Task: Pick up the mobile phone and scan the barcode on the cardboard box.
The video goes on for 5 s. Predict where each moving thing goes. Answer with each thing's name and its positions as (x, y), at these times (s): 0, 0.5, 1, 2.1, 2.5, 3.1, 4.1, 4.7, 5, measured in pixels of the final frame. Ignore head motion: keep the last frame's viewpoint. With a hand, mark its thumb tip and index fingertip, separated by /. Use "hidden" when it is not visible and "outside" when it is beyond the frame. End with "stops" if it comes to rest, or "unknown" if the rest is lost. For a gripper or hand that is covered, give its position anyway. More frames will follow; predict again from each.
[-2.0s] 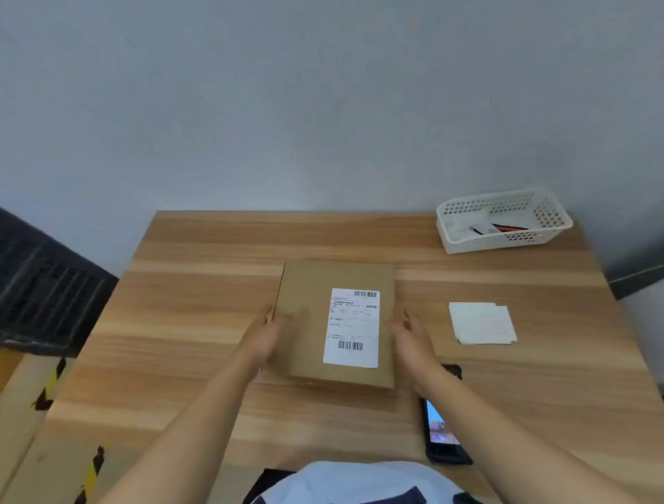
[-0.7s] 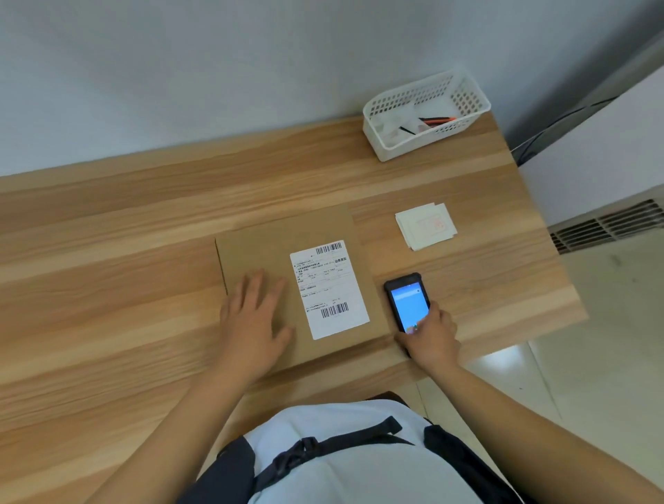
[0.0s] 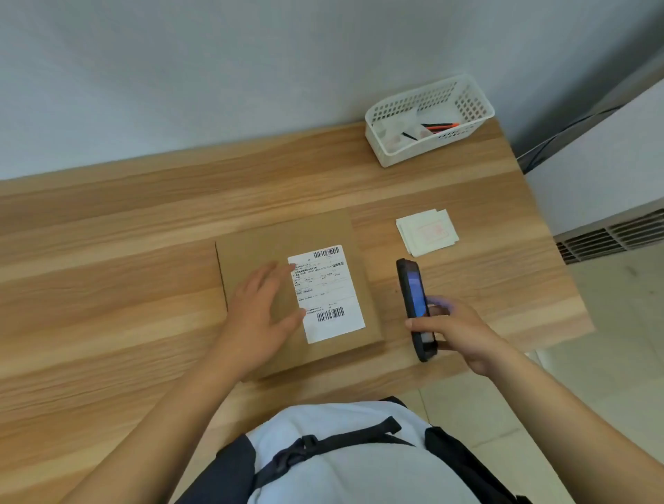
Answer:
black mobile phone: (417, 310) (414, 333) (415, 357) (402, 393) (430, 383) (433, 407) (423, 325) (413, 323) (415, 324)
left hand: (302, 310)/(291, 266) (370, 279)/(355, 259) (377, 324)/(336, 283) (295, 323)/(295, 290) (294, 358)/(292, 310) (291, 359)/(305, 318) (304, 355)/(305, 300) (317, 344)/(296, 290) (314, 346)/(294, 293)
right hand: (405, 325)/(407, 304) (421, 357)/(373, 317) (429, 381)/(371, 340) (374, 404)/(360, 329) (399, 397)/(420, 357) (396, 417)/(422, 379) (401, 326)/(430, 310) (401, 304)/(434, 295) (435, 239)/(463, 233)

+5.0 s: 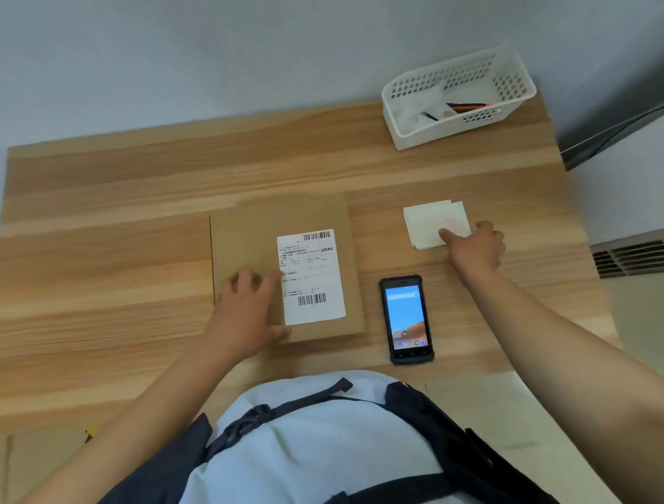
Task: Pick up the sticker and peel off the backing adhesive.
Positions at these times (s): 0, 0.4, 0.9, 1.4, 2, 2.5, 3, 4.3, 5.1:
white sticker with red stamp: (440, 225) (447, 226) (401, 225) (204, 350) outside outside outside outside outside
left hand: (291, 327)/(278, 272) (291, 329)/(281, 269) (271, 314)/(267, 278) (182, 354)/(191, 323) outside outside outside outside outside
right hand: (442, 232)/(476, 228) (457, 240)/(474, 232) (421, 240)/(418, 230) (222, 342)/(207, 314) outside outside outside outside outside

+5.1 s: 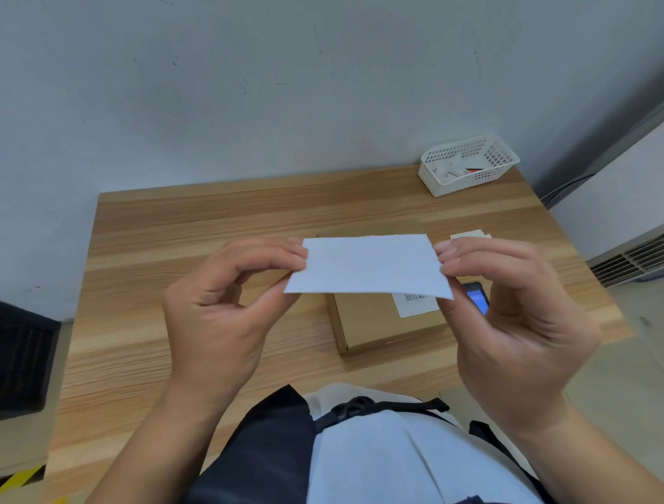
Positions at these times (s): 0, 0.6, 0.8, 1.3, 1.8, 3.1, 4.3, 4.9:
white sticker with red stamp: (368, 265) (363, 254) (359, 264) (372, 291) (368, 308) (372, 276) (367, 285) (363, 283)
left hand: (307, 272)/(300, 261) (306, 268)/(300, 254) (307, 265)/(306, 254) (324, 279)/(329, 272) (351, 290)/(360, 282) (375, 288)/(367, 271) (382, 297)/(367, 280) (379, 297)/(359, 276)
right hand: (434, 273)/(455, 262) (423, 282)/(434, 274) (409, 283)/(412, 273) (447, 256)/(416, 249) (387, 310)/(383, 301) (378, 300)/(374, 272) (387, 306)/(370, 290) (381, 300)/(367, 292)

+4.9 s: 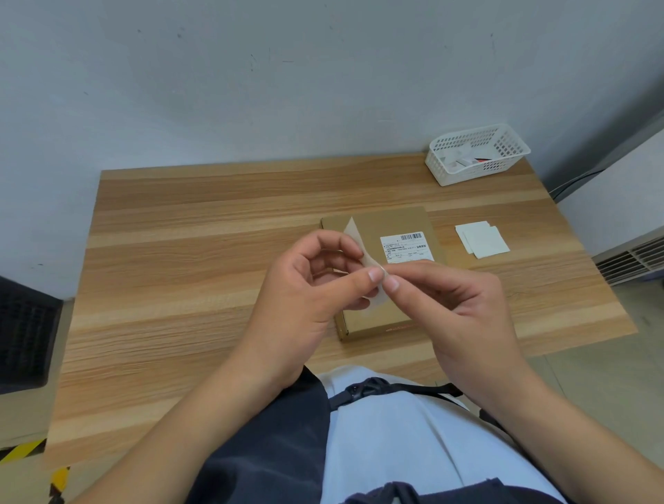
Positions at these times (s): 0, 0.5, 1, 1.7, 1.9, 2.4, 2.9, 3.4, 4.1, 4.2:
white sticker with red stamp: (368, 263) (384, 311) (389, 312) (407, 246) (391, 232) (389, 253) (380, 255) (384, 261) (417, 256) (418, 255)
left hand: (384, 277)/(364, 256) (355, 262)/(349, 221) (354, 274)/(362, 252) (366, 273)/(372, 276) (375, 273)/(376, 276) (355, 255)/(368, 255) (350, 258)/(371, 254) (350, 261)/(372, 260) (397, 291)/(396, 272) (395, 291)/(395, 275)
right hand: (386, 281)/(371, 272) (408, 261)/(402, 256) (415, 261)/(416, 253) (424, 275)/(394, 272) (425, 277)/(413, 280) (414, 279)/(395, 273) (408, 277)/(392, 274) (406, 288)/(398, 285) (411, 277)/(409, 280) (408, 281)/(404, 281)

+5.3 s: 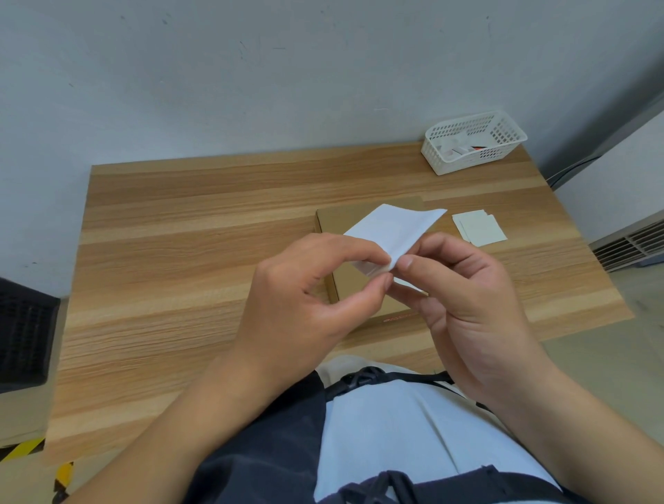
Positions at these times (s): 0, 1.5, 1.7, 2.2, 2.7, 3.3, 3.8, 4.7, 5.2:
white sticker with red stamp: (392, 233) (378, 242) (379, 249) (378, 257) (372, 252) (372, 261) (369, 252) stops
left hand: (380, 275)/(380, 260) (378, 278)/(381, 279) (375, 275)/(379, 279) (368, 272)/(374, 274) (363, 272)/(365, 256) (362, 269)/(356, 253) (347, 266)/(353, 247) (356, 269)/(361, 249) (363, 268)/(365, 251)
right hand: (391, 269)/(392, 268) (384, 283)/(386, 288) (380, 281)/(381, 286) (382, 281)/(387, 287) (366, 278)/(379, 269) (383, 272)/(382, 277) (394, 259)/(400, 249) (390, 256)/(383, 263) (382, 269)/(388, 270)

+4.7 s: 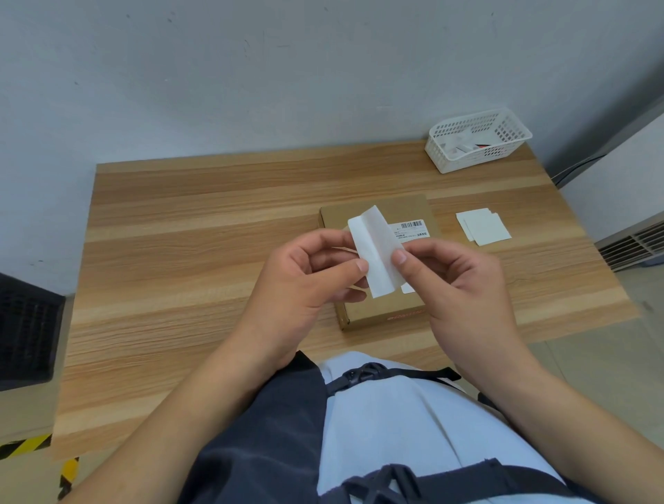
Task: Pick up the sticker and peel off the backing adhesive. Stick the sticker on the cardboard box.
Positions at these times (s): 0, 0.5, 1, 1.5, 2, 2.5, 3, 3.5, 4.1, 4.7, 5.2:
white sticker with red stamp: (378, 251) (377, 253) (402, 247) (479, 237) (545, 191) (532, 182) (491, 125) (481, 139) stops
plain white sticker: (488, 229) (488, 229) (488, 229) (488, 229) (488, 229) (488, 229) (488, 229) (488, 229) (488, 229) (504, 226) (549, 190)
left hand: (360, 266)/(365, 246) (367, 265)/(369, 248) (406, 262)/(399, 248) (485, 243)/(477, 233) (553, 192)/(549, 183) (533, 177)/(532, 167) (499, 201)/(495, 195) (487, 209)/(485, 202) (491, 225)/(492, 217) (499, 232)/(500, 223) (542, 187)/(523, 182)
right hand: (394, 253)/(388, 259) (386, 266)/(392, 267) (414, 265)/(411, 259) (479, 257)/(484, 241) (556, 208)/(567, 181) (547, 188)/(551, 175) (505, 135)/(509, 128) (497, 152)/(498, 144) (487, 234)/(505, 221) (518, 228)/(510, 221) (563, 186)/(559, 187)

